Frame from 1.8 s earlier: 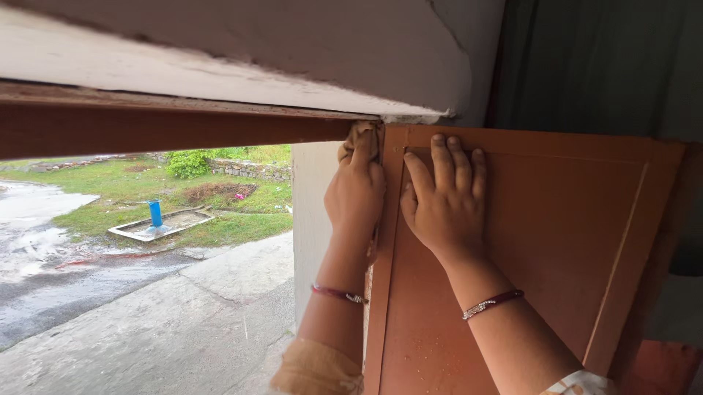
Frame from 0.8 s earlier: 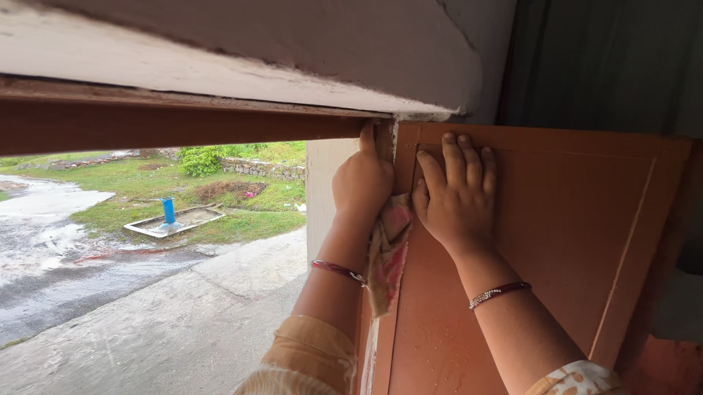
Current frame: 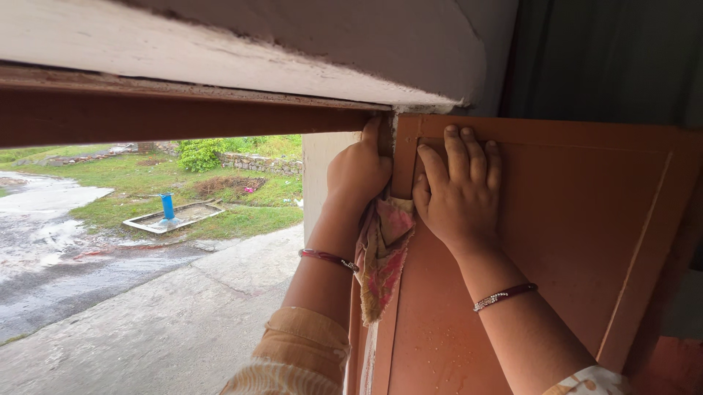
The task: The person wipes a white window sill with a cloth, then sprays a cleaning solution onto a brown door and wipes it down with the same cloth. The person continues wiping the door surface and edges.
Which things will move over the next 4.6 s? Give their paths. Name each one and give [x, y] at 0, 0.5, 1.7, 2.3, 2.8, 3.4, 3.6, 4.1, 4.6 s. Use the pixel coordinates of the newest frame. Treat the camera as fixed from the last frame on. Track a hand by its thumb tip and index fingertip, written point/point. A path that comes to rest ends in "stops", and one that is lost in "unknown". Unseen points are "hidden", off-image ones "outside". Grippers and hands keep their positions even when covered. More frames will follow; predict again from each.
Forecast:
pink and tan cloth: [383, 252] [383, 251] [389, 255] [365, 327] [342, 367] outside outside outside outside
left hand: [379, 163]/[370, 117] [382, 161]/[368, 105] [367, 159]/[364, 152] [330, 217]/[349, 209] [315, 258]/[314, 254] [280, 278]/[290, 267] [277, 294]/[273, 294] [263, 297]/[280, 303] [300, 294]/[303, 293]
right hand: [424, 175]/[426, 147] [425, 173]/[425, 147] [425, 175]/[426, 148] [362, 243]/[363, 209] [340, 326]/[347, 302] [340, 348]/[345, 331] [337, 351]/[341, 334] [358, 342]/[378, 328] [372, 331]/[374, 311]

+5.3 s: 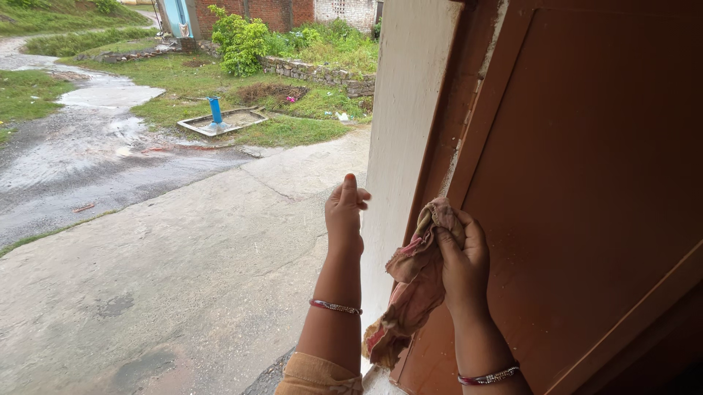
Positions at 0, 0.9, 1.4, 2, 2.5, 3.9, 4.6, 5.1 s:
pink and tan cloth: [416, 280] [367, 142] [388, 143] [376, 159] [404, 140] [416, 124] [426, 158] [401, 194]
left hand: [349, 175]/[360, 195] [450, 51]/[447, 24] [479, 28]/outside [469, 108]/[485, 71] [487, 31]/outside [490, 71]/[506, 38] [464, 148]/[480, 122] [459, 161]/[466, 133]
right hand: [443, 227]/[444, 210] [561, 76]/[563, 57] [554, 77]/[560, 51] [553, 76]/[559, 52] [552, 80]/[558, 59] [546, 92]/[554, 62] [504, 106]/[548, 60] [470, 147]/[498, 95]

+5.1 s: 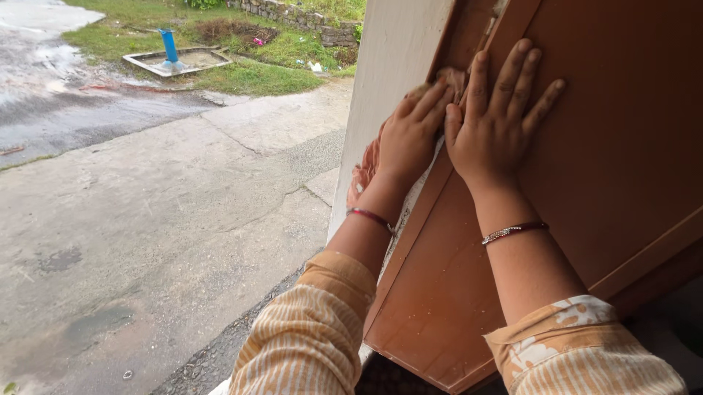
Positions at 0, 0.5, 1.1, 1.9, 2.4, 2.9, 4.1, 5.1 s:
pink and tan cloth: [379, 148] [364, 162] [373, 193] [394, 211] [358, 255] [383, 275] [363, 318] [356, 318]
left hand: [439, 119]/[450, 90] [446, 114]/[451, 87] [419, 165]/[432, 146] [395, 181]/[396, 166] [401, 233]/[405, 216] [364, 249]/[383, 238] [329, 312]/[351, 310] [305, 356]/[326, 348]
right hand: [453, 104]/[487, 53] [448, 106]/[480, 54] [449, 105]/[462, 59] [388, 233]/[389, 206] [399, 252]/[394, 235] [382, 263]/[377, 240] [363, 294]/[360, 276] [344, 324]/[339, 314]

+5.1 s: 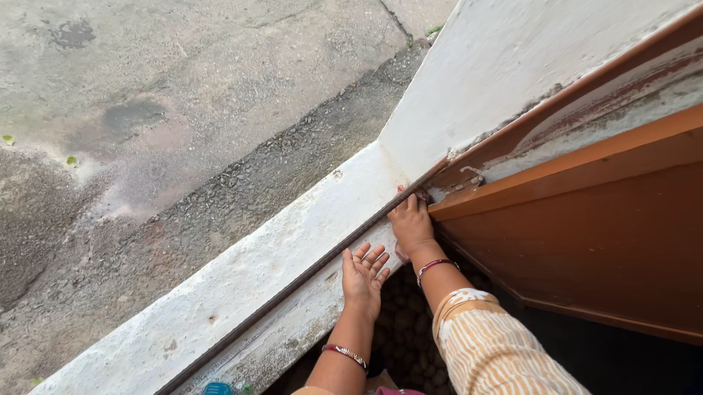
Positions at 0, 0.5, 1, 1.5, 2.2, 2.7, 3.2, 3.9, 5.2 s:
pink and tan cloth: [413, 214] [404, 220] [393, 241] [406, 250] [404, 222] [490, 199] outside outside hidden
left hand: [345, 250]/[371, 244] [352, 248]/[368, 242] [380, 241]/[374, 231] [382, 245]/[380, 239] [369, 250]/[371, 252] [445, 209]/[440, 201] [699, 252]/[677, 226] outside unknown
right hand: [395, 217]/[391, 204] [410, 196]/[414, 197] [400, 225]/[415, 206] [402, 262]/[403, 266] [405, 202]/[405, 202] [493, 196]/[498, 172] outside outside unknown

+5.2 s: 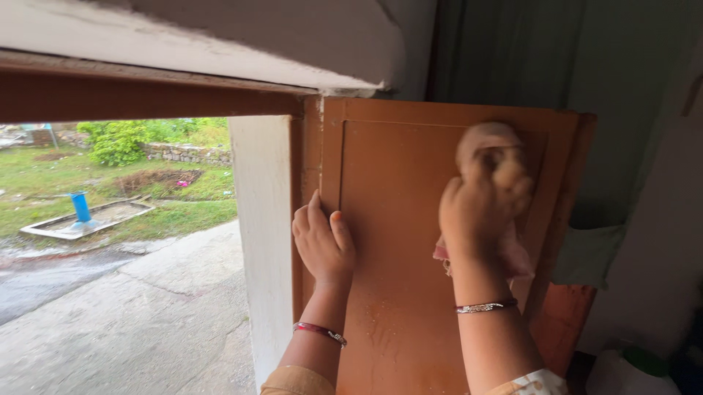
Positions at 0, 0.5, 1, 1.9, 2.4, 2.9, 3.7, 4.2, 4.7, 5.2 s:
pink and tan cloth: [489, 187] [474, 179] [449, 154] [548, 166] [535, 199] [480, 183] [378, 159] [364, 175] [394, 154] [421, 155]
left hand: [336, 210]/[316, 191] [336, 210]/[315, 192] [340, 211]/[314, 192] [341, 213]/[315, 194] [340, 213]/[316, 194] [336, 220]/[315, 196] [325, 226]/[318, 195] [328, 227]/[317, 196] [327, 227]/[312, 199] [332, 223]/[311, 197]
right hand: [465, 179]/[479, 153] [457, 178]/[461, 153] [436, 144]/[439, 113] [544, 148]/[545, 136] [528, 185]/[532, 160] [469, 173]/[471, 155] [347, 148]/[337, 125] [331, 168]/[318, 146] [361, 140]/[352, 121] [396, 138]/[389, 106]

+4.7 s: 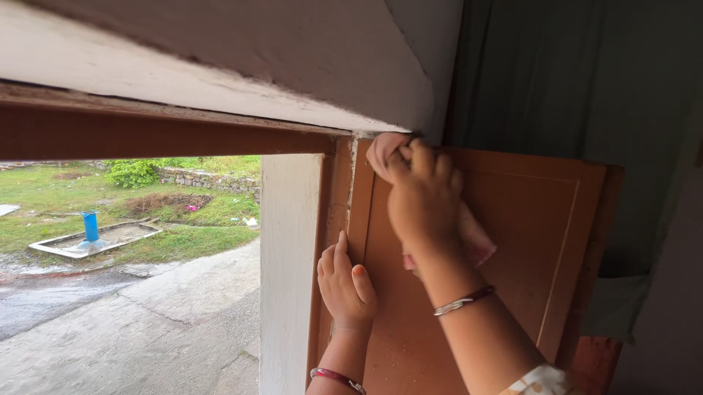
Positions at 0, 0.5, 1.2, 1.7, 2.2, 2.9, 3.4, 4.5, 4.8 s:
pink and tan cloth: [428, 197] [455, 201] [485, 212] [541, 208] [681, 225] [557, 208] [516, 216] [495, 254] [516, 260]
left hand: [357, 263]/[341, 234] [362, 260]/[341, 232] [374, 259]/[339, 233] [374, 256]/[337, 233] [373, 258]/[338, 233] [373, 258]/[340, 233] [373, 260]/[339, 236] [375, 278]/[352, 242] [372, 281]/[351, 245]
right hand: [397, 181]/[389, 163] [430, 183]/[426, 152] [464, 193]/[460, 166] [478, 157]/[465, 143] [579, 171]/[575, 156] [525, 172]/[506, 150] [492, 202]/[483, 172] [471, 232]/[474, 214] [490, 234]/[487, 232]

